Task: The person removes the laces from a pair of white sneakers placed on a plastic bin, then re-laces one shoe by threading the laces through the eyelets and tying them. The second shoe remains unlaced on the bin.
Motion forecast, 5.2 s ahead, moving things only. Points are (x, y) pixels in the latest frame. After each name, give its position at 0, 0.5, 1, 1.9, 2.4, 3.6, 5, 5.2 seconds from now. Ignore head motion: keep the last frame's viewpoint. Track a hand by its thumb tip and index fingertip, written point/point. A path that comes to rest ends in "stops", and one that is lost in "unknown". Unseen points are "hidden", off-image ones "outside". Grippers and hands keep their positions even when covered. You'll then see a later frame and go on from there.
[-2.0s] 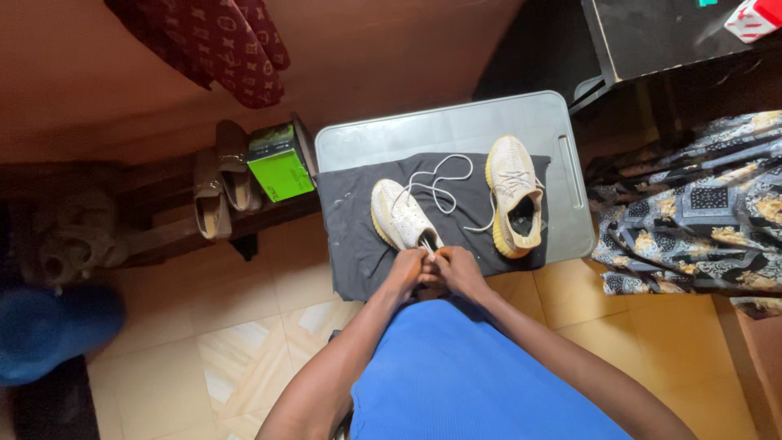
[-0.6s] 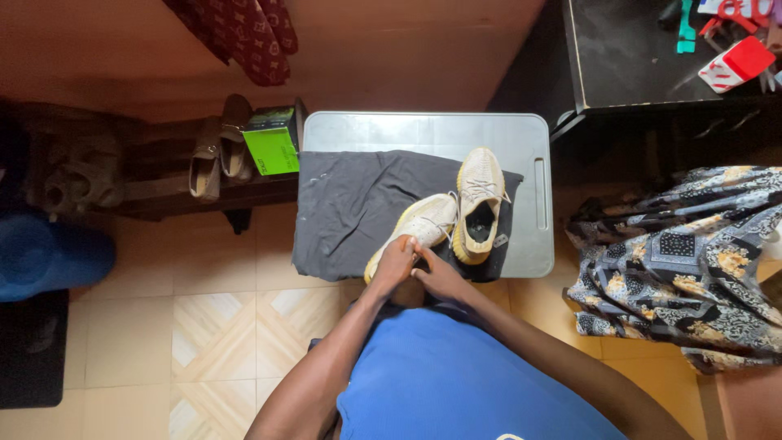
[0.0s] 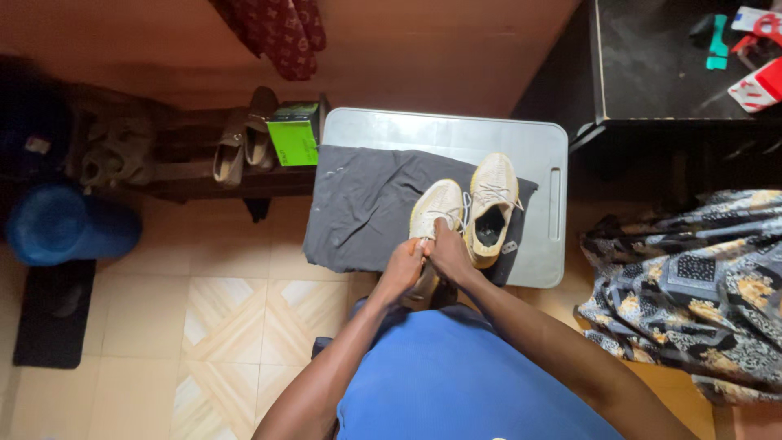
white sneaker with yellow sole: (434, 222) (407, 216) (417, 210) (419, 201) (425, 200) (424, 206) (421, 221) (423, 223)
white shoelace: (448, 214) (420, 202) (426, 224) (429, 201) (433, 187) (405, 249) (438, 213) (439, 215)
left hand: (423, 241)/(427, 253) (419, 248)/(424, 260) (434, 263)/(434, 278) (415, 227)/(420, 239) (423, 223)/(430, 224) (424, 225)/(435, 228) (412, 241)/(418, 235) (411, 241)/(418, 234)
right hand: (424, 238)/(437, 226) (432, 222)/(429, 209) (438, 211)/(446, 206) (424, 223)/(421, 237) (411, 246)/(412, 247) (399, 273)/(405, 275) (448, 216)/(455, 210) (449, 217)/(449, 212)

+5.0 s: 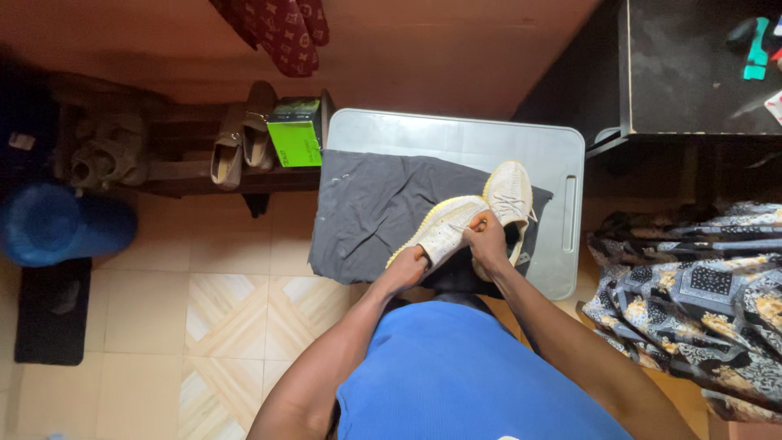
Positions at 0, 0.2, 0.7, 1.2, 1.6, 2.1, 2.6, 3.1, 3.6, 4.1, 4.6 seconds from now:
white sneaker with yellow sole: (436, 236) (439, 239) (436, 240) (430, 253) (430, 252) (426, 248) (428, 246) (424, 246) (424, 238) (432, 226) (436, 231)
white shoelace: (455, 227) (455, 230) (455, 231) (451, 241) (453, 243) (449, 240) (446, 241) (440, 243) (437, 233) (440, 253) (445, 249)
left hand: (427, 258)/(433, 250) (427, 259)/(434, 249) (428, 267)/(427, 263) (422, 272)/(426, 265) (426, 269)/(426, 266) (427, 259)/(428, 259) (425, 265)/(423, 268) (421, 265)/(419, 274) (419, 252)/(421, 270) (430, 242)/(437, 255) (451, 257)/(454, 268)
right hand: (466, 231)/(472, 225) (466, 232)/(466, 226) (465, 227)/(465, 223) (459, 242)/(458, 235) (464, 243)/(464, 231) (462, 241)/(461, 231) (457, 249)/(456, 247) (454, 248)/(450, 245) (436, 260)/(442, 237) (439, 260)/(449, 251) (450, 255)/(452, 259)

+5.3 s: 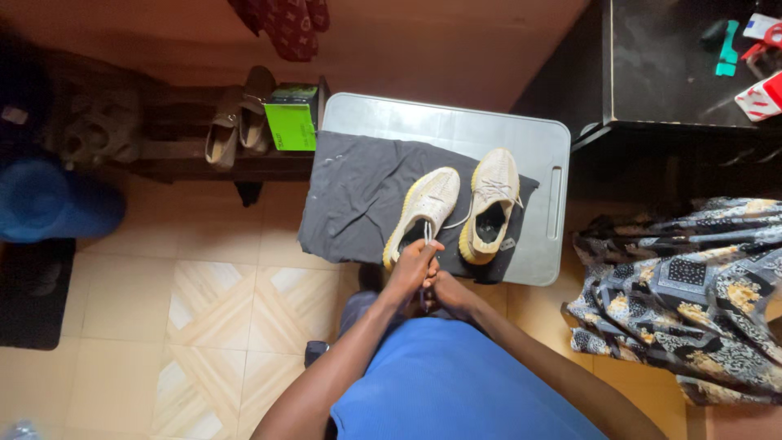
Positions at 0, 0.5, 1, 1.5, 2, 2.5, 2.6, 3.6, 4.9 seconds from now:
white shoelace: (428, 235) (409, 264) (416, 268) (411, 256) (402, 251) (425, 252) (422, 245) (417, 255) (429, 254)
left hand: (433, 242)/(441, 251) (400, 240)/(416, 247) (406, 278)/(412, 294) (393, 267)/(400, 276) (388, 258)/(386, 261) (392, 236)/(399, 244) (396, 237)/(403, 244) (400, 253)/(401, 253) (421, 231)/(418, 231)
right hand: (421, 283)/(419, 286) (410, 272)/(397, 277) (428, 254)/(423, 250) (402, 269)/(391, 278) (395, 287)/(387, 288) (454, 278)/(472, 268) (450, 271)/(467, 258) (439, 263)/(444, 246) (434, 255)/(431, 258)

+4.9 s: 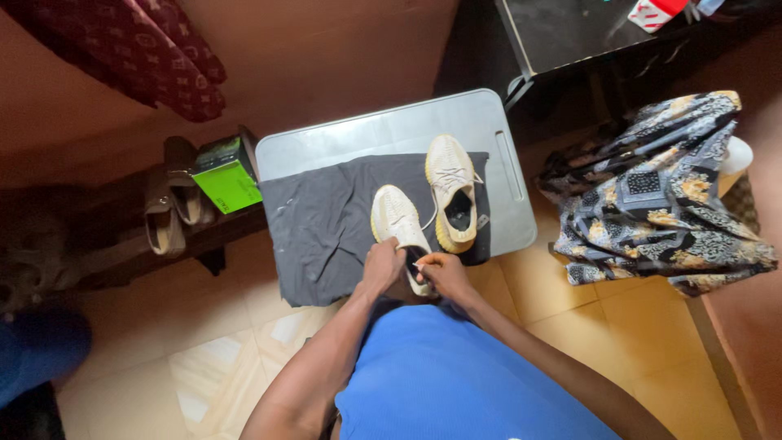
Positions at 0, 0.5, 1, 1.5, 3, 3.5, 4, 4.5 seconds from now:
white sneaker with yellow sole: (402, 235) (403, 234) (396, 232) (398, 230) (431, 224) (433, 227) (434, 228) (441, 222)
white shoelace: (415, 268) (443, 283) (411, 277) hidden hidden hidden hidden hidden
left hand: (401, 250)/(397, 250) (398, 259)/(399, 258) (405, 261)/(396, 250) (431, 256)/(425, 257) (415, 174)/(413, 145) (421, 177)/(418, 145) (419, 178)/(415, 147) (423, 172)/(417, 140)
right hand: (421, 267)/(419, 270) (412, 260)/(415, 258) (419, 261)/(419, 259) (425, 247)/(417, 244) (429, 223)/(417, 217) (432, 225)/(419, 218) (428, 223)/(416, 215) (432, 221)/(418, 211)

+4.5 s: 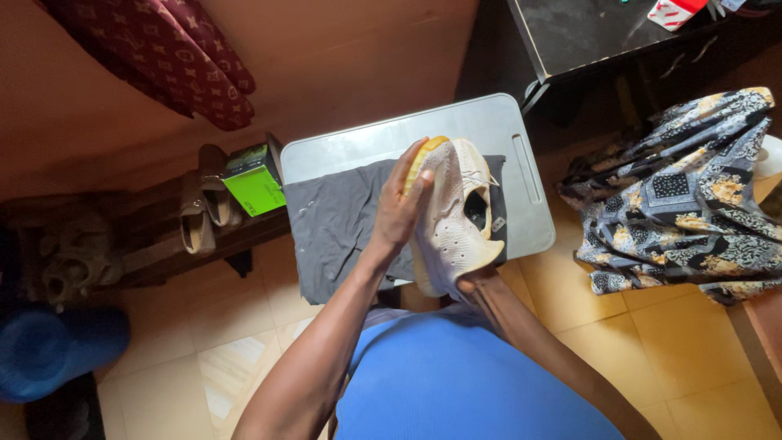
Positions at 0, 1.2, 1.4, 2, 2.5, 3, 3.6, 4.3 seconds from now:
white sneaker with yellow sole: (450, 224) (436, 228) (434, 233) (435, 249) (416, 245) (409, 242) (411, 229) (398, 237)
white shoelace: hidden (428, 216) (418, 225) (384, 226) (372, 245) (401, 239) (406, 231) (417, 257)
left hand: (428, 173)/(424, 143) (405, 223)/(402, 215) (411, 235)/(407, 229) (365, 212)/(366, 210) (342, 207)/(342, 201) (399, 247)/(402, 261) (398, 237)/(405, 248) (399, 254)/(402, 260)
right hand: (442, 224)/(429, 214) (436, 233)/(429, 222) (434, 241)/(426, 231) (432, 247)/(424, 237) (414, 250)/(410, 236) (405, 250)/(398, 256) (423, 239)/(411, 239) (436, 259)/(434, 256)

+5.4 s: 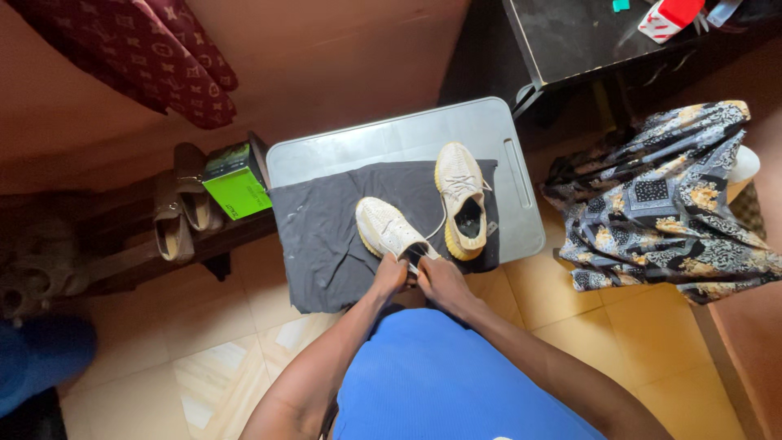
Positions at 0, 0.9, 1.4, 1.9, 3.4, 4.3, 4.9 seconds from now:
white sneaker with yellow sole: (395, 238) (396, 237) (398, 239) (402, 243) (402, 255) (425, 241) (408, 251)
white shoelace: (411, 265) (408, 256) (380, 240) (360, 262) (333, 288) (372, 243) (348, 240)
left hand: (406, 260)/(414, 261) (400, 261)/(394, 254) (358, 229)/(369, 238) (312, 249)/(325, 262) (388, 244)/(377, 242) (367, 231)/(378, 237) (386, 243)/(389, 222)
right hand: (418, 274)/(423, 271) (426, 270)/(432, 262) (413, 281)/(415, 268) (412, 281)/(420, 273) (423, 262)/(415, 255) (445, 252)/(446, 248) (428, 257)/(425, 254)

